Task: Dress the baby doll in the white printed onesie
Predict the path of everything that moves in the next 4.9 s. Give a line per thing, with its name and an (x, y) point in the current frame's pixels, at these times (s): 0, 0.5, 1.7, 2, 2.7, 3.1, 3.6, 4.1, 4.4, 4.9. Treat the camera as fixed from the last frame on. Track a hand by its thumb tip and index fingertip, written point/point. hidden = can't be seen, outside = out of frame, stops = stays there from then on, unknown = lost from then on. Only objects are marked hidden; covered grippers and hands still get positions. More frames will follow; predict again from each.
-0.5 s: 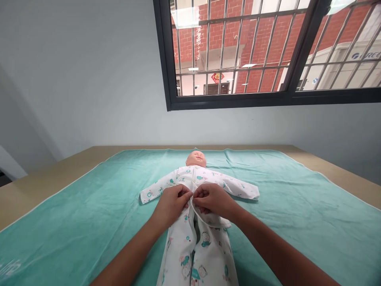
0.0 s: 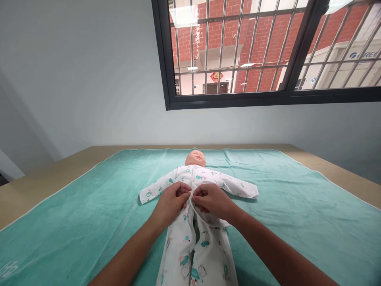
left hand: (193, 192)/(192, 192) (182, 190)/(183, 194) (175, 215)/(175, 209) (172, 212)/(174, 212) (173, 223)/(179, 212) (180, 215)/(187, 214) (176, 218)/(179, 226) unknown
right hand: (195, 200)/(198, 205) (197, 191)/(202, 201) outside unknown

